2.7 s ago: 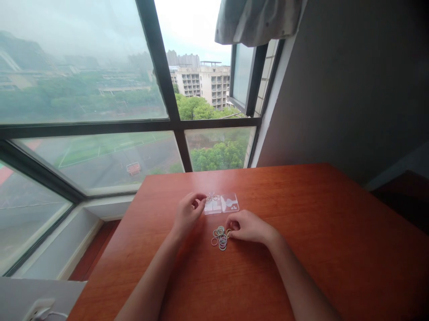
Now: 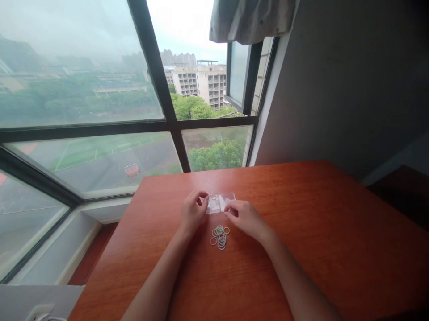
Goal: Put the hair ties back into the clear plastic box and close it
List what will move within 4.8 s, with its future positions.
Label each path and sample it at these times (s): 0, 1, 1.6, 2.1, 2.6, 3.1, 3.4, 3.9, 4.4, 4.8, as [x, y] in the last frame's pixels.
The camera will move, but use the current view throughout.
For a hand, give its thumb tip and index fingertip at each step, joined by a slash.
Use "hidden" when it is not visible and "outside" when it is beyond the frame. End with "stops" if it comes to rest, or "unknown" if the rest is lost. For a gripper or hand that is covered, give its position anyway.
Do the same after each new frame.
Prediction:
cream hair tie: [227, 231] [227, 231] [224, 212] [223, 213] [223, 211] [212, 200] hidden hidden hidden hidden
light green hair tie: [219, 230] [219, 230] [219, 230] [219, 230] [219, 230] [219, 230] [219, 230] [218, 230] [218, 227] [221, 209]
left hand: [208, 198]/[208, 199] [203, 202]/[206, 200] [221, 214]/[223, 216] [219, 215]/[223, 216] [221, 214]/[223, 215] [210, 201]/[211, 201] [208, 200]/[210, 198] [208, 203]/[212, 200] [207, 205]/[212, 202] [217, 206]/[219, 210]
right hand: [228, 213]/[226, 215] [230, 231]/[230, 232] [226, 213]/[227, 216] [226, 213]/[226, 216] [225, 211]/[225, 215] [226, 214]/[224, 216] [226, 219]/[223, 221] [222, 232]/[217, 232] [222, 229]/[218, 231] [225, 211]/[223, 212]

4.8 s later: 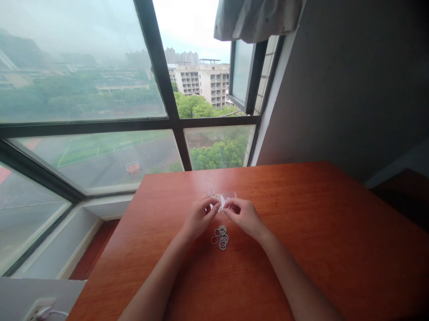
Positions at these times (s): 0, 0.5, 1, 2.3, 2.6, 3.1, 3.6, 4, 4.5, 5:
light green hair tie: [222, 208] [218, 203] [214, 197] hidden hidden hidden hidden hidden hidden hidden
yellow hair tie: hidden hidden [223, 228] [223, 230] [223, 229] [223, 227] [224, 211] [215, 201] [214, 198] hidden
left hand: [219, 205]/[220, 209] [216, 205]/[218, 207] [211, 199]/[213, 198] [209, 205]/[214, 203] [209, 205]/[214, 203] [211, 206]/[216, 205] [222, 214]/[223, 215] [213, 205]/[215, 205] [208, 199]/[211, 195] [208, 202]/[212, 201]
right hand: [226, 210]/[225, 211] [227, 210]/[226, 210] [230, 217]/[227, 219] [227, 227]/[225, 230] [227, 226]/[224, 228] [227, 223]/[226, 225] [227, 213]/[226, 213] [228, 212]/[225, 213] [230, 215]/[226, 215] [231, 218]/[225, 218]

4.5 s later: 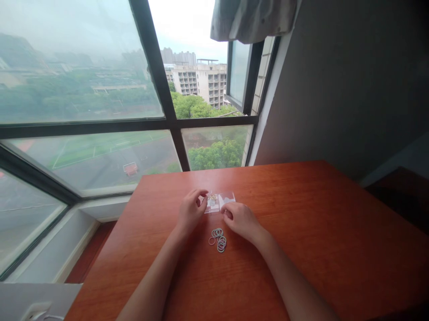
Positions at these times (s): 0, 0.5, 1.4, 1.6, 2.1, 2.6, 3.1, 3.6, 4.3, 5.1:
pale mint hair tie: hidden hidden [218, 232] [218, 231] [219, 230] [219, 213] [218, 212] [202, 204] hidden hidden
pale green hair tie: hidden hidden hidden hidden hidden hidden hidden [221, 225] [221, 223] [200, 199]
left hand: [206, 199]/[208, 195] [206, 203]/[210, 201] [199, 202]/[203, 198] [200, 202]/[204, 198] [201, 203]/[205, 201] [216, 212]/[217, 213] [215, 212]/[215, 215] [200, 206]/[201, 207] [206, 206]/[207, 208] [199, 200]/[199, 203]
right hand: [228, 215]/[223, 215] [228, 218]/[223, 218] [226, 222]/[222, 223] [222, 231]/[218, 229] [223, 228]/[219, 230] [221, 214]/[222, 218] [221, 212]/[222, 214] [224, 227]/[224, 229] [222, 222]/[223, 224] [224, 215]/[223, 218]

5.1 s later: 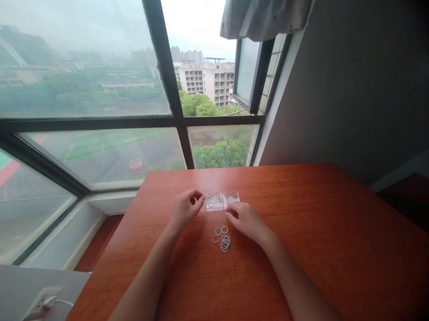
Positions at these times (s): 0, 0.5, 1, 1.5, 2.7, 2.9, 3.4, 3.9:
whitish green hair tie: [225, 229] [225, 229] [226, 229] [226, 229] [215, 207] [209, 202] hidden hidden
left hand: [204, 198]/[204, 201] [208, 203]/[209, 206] [206, 202]/[207, 205] [207, 203]/[208, 205] [215, 208]/[217, 210] [209, 203]/[210, 205] stops
right hand: [229, 214]/[227, 216] [229, 221]/[225, 223] [230, 227]/[228, 229] [230, 228]/[227, 229] [231, 213]/[229, 214] [232, 216]/[230, 216] [223, 230]/[224, 229] [222, 231]/[221, 231]

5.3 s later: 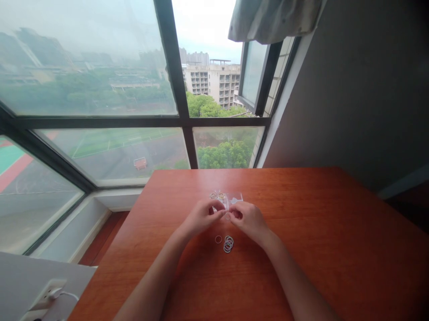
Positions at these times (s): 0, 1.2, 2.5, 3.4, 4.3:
off-white hair tie: [229, 240] [229, 240] [229, 238] [228, 222] [226, 210]
left hand: [224, 212]/[225, 214] [219, 212]/[221, 214] [209, 207]/[210, 208] [212, 205]/[215, 205] [223, 210]/[223, 213]
right hand: [230, 214]/[231, 216] [231, 217]/[233, 219] [232, 235]/[229, 235] [231, 221]/[230, 222] [231, 211]/[231, 212]

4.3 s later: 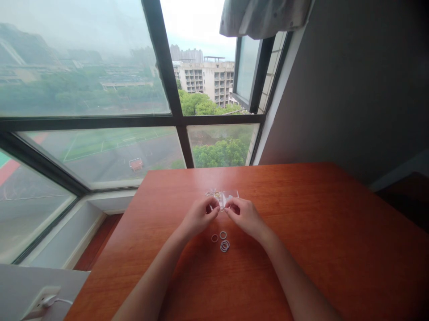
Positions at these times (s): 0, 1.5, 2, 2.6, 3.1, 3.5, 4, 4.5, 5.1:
ivory hair tie: [223, 235] [223, 235] [225, 236] [223, 209] [223, 210] [207, 200] hidden hidden hidden
left hand: [219, 208]/[218, 211] [205, 201]/[206, 203] [206, 201]/[207, 203] [218, 209]/[219, 211] [220, 212]/[220, 216] [205, 202]/[206, 205] stops
right hand: [227, 210]/[227, 211] [228, 233]/[225, 230] [228, 236]/[226, 235] [227, 210]/[229, 213] [226, 211]/[228, 213] [227, 212]/[227, 214] [228, 214]/[226, 216] [230, 235]/[227, 235] [226, 243]/[224, 240]

